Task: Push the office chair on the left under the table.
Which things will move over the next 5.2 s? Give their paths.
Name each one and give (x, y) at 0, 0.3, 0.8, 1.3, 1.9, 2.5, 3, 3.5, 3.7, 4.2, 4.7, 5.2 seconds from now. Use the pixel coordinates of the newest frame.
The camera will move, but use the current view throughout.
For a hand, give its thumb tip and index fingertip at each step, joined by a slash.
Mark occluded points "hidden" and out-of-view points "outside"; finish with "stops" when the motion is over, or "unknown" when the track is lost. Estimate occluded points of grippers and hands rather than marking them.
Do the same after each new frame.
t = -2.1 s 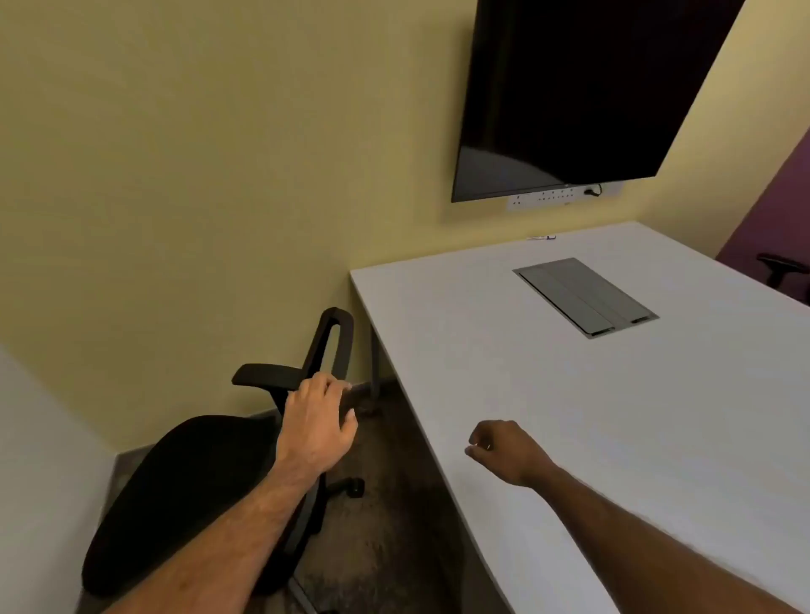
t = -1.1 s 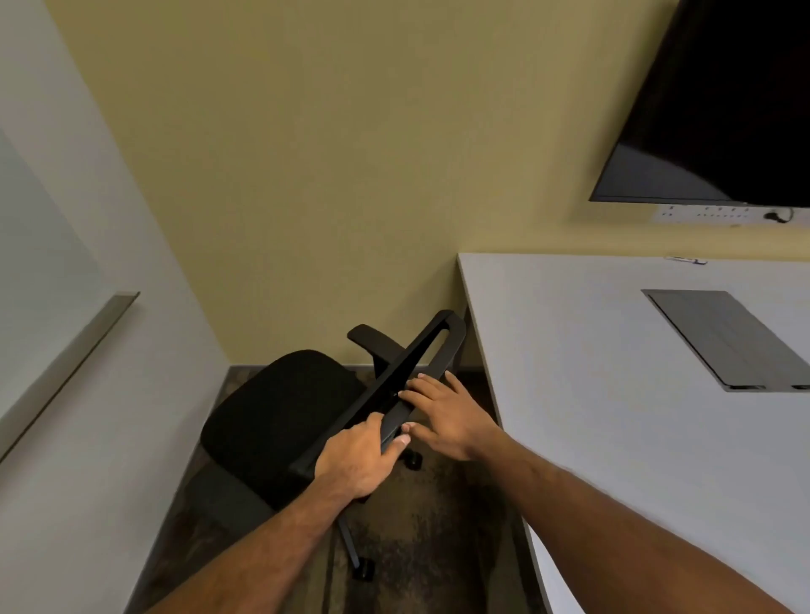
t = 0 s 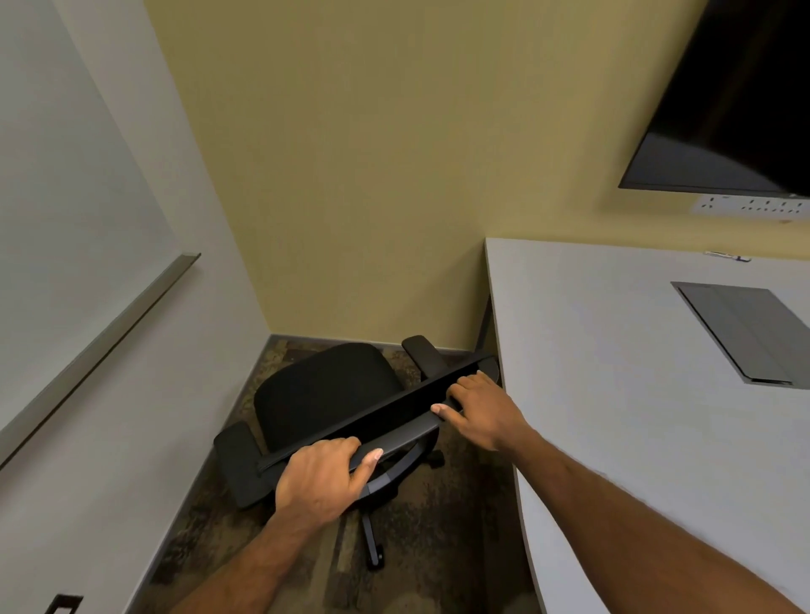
black office chair with slotted backrest: (354, 428) (340, 432) (318, 435) (339, 423) (366, 406) (350, 396) (364, 373) (389, 346) (395, 335) (396, 302) (402, 292) (415, 288)
left hand: (377, 450)/(352, 464) (346, 459)/(321, 474) (316, 459)/(308, 452) (309, 432)/(290, 433) (335, 391)/(322, 398) (327, 374)/(322, 382) (333, 335)/(324, 343) (353, 300)/(345, 277) (367, 290)/(366, 275) (382, 268)/(396, 249) (391, 262)/(416, 245) (408, 253)/(434, 240)
right hand: (433, 400)/(448, 403) (416, 411)/(436, 424) (404, 417)/(425, 445) (396, 426)/(418, 456) (396, 425)/(422, 448) (365, 417)/(399, 441) (357, 401)/(391, 419) (365, 368)/(384, 365) (371, 358)/(388, 343) (370, 309)/(406, 302) (375, 291)/(411, 285) (391, 283)/(438, 285)

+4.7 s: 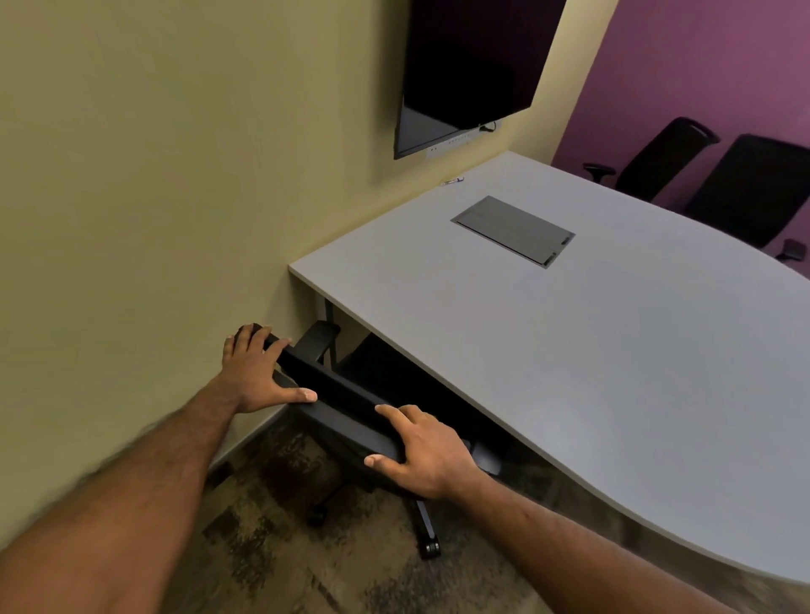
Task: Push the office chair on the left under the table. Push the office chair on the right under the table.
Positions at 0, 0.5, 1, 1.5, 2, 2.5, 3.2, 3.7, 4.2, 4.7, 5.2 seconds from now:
black office chair with slotted backrest: (370, 418) (369, 397) (378, 386) (361, 376) (357, 366) (379, 361) (379, 354) (374, 360) (374, 370) (376, 363) (376, 363)
left hand: (313, 393)/(290, 339) (316, 363)/(299, 315) (315, 358)/(299, 314) (305, 345)/(300, 304) (314, 327)/(311, 291) (358, 315)/(342, 282) (355, 306)/(341, 276) (349, 303)/(331, 277) (350, 401)/(332, 343) (399, 531)/(403, 466) outside
right hand: (365, 456)/(380, 402) (364, 424)/(398, 372) (361, 420)/(395, 374) (342, 405)/(381, 371) (344, 387)/(383, 361) (396, 366)/(423, 339) (392, 359)/(420, 333) (395, 361)/(429, 338) (417, 440)/(445, 377) (531, 606)/(559, 550) outside

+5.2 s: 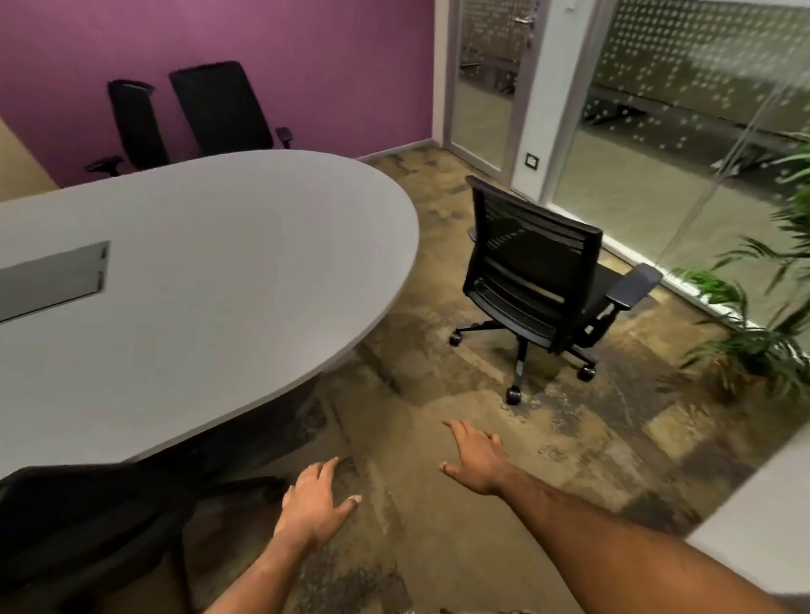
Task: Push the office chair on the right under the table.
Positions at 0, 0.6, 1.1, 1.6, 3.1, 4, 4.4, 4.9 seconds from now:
black mesh-back office chair: (538, 285) (538, 285) (538, 285) (537, 276) (523, 315) (518, 333) (517, 335) (508, 349)
left hand: (359, 489)/(331, 452) (437, 405)/(417, 408) (469, 302)/(454, 312) (537, 228)/(526, 205) (500, 242)/(490, 228) (515, 260)/(484, 268) (552, 277)/(523, 298) (573, 305)/(532, 324)
right hand: (439, 463)/(445, 417) (526, 424)/(540, 394) (550, 331)/(574, 319) (571, 233)/(579, 216) (567, 256)/(579, 268) (584, 273)/(604, 295) (615, 275)/(622, 289) (606, 289)/(611, 300)

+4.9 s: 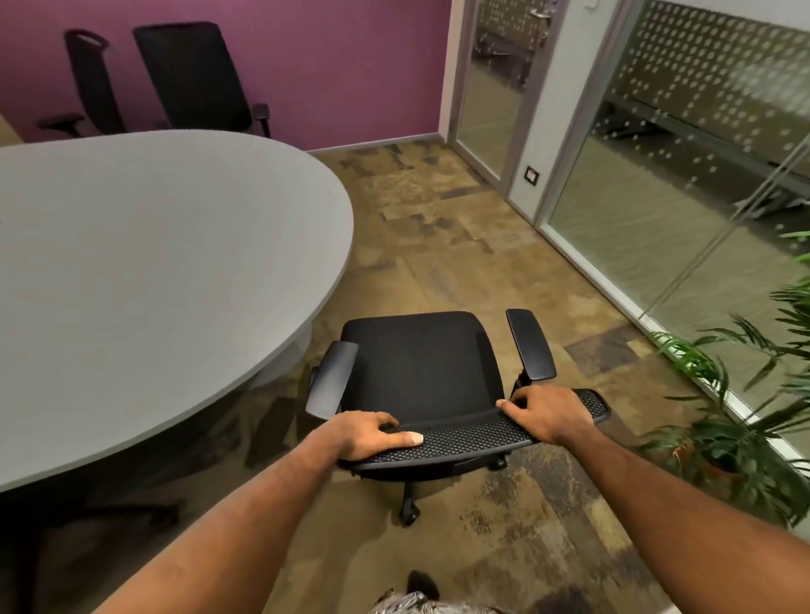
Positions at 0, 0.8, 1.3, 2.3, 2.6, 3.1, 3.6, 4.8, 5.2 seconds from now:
black mesh-back office chair: (428, 408) (347, 475) (311, 485) (272, 489) (247, 493) (198, 519) (164, 522) (164, 463) (157, 484)
left hand: (424, 435)/(397, 428) (341, 529)/(324, 507) (324, 557)/(308, 521) (297, 564)/(277, 527) (302, 559)/(263, 522) (202, 585)/(181, 533) (112, 580)/(113, 520) (66, 469)/(58, 445) (55, 494)/(33, 470)
right hand: (497, 399)/(510, 407) (458, 435)/(474, 460) (432, 426)/(444, 447) (364, 400)/(386, 410) (331, 408)/(356, 420) (258, 443)/(292, 447) (216, 493)/(244, 445) (168, 415)/(201, 381) (156, 444)/(195, 403)

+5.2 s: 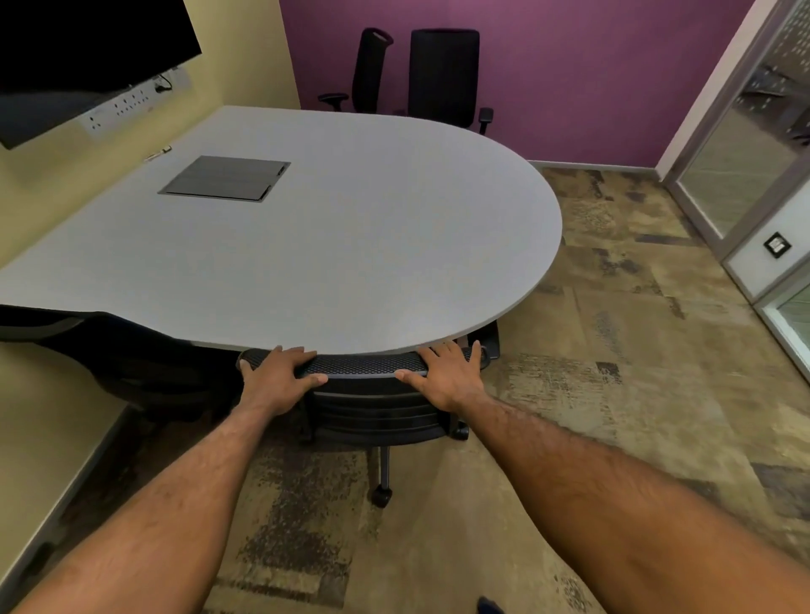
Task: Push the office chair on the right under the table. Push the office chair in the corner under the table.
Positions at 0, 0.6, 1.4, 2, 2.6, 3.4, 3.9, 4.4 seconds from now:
black mesh-back office chair: (377, 399) (378, 407) (436, 384) (436, 384) hidden hidden hidden hidden
left hand: (325, 372)/(312, 348) (363, 430)/(326, 372) (575, 405)/(555, 367) (617, 329)/(588, 321) (599, 253)/(598, 261) (619, 183)/(618, 186) (597, 158)/(594, 162) (567, 134)/(563, 136)
right hand: (398, 368)/(420, 348) (460, 431)/(461, 361) (667, 446)/(671, 398) (695, 382)/(703, 349) (680, 281)/(687, 258) (673, 201)/(673, 186) (649, 164)/(650, 152) (611, 133)/(611, 126)

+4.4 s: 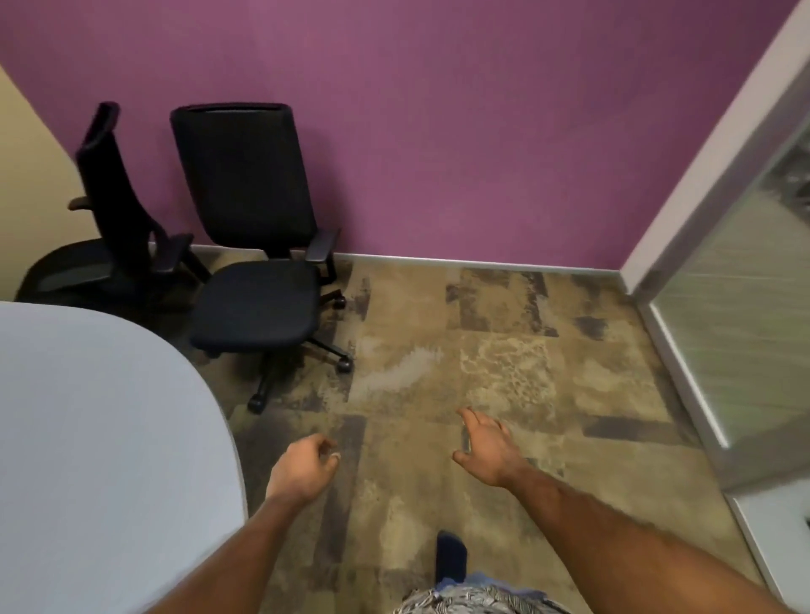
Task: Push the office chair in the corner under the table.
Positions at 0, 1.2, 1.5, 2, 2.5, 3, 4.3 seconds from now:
black office chair with slotted backrest: (257, 247) (257, 247) (257, 247) (257, 247) (257, 247) (257, 247) (262, 229)
left hand: (336, 454)/(332, 449) (245, 210)/(238, 211) (251, 188)/(242, 191) (242, 139)/(229, 141) (242, 110)/(228, 112) (247, 99)/(227, 102) (296, 110)/(267, 100)
right hand: (449, 447)/(460, 404) (355, 170)/(363, 172) (336, 147)/(342, 149) (296, 102)/(300, 106) (267, 89)/(268, 88) (217, 92)/(214, 92) (232, 117)/(228, 123)

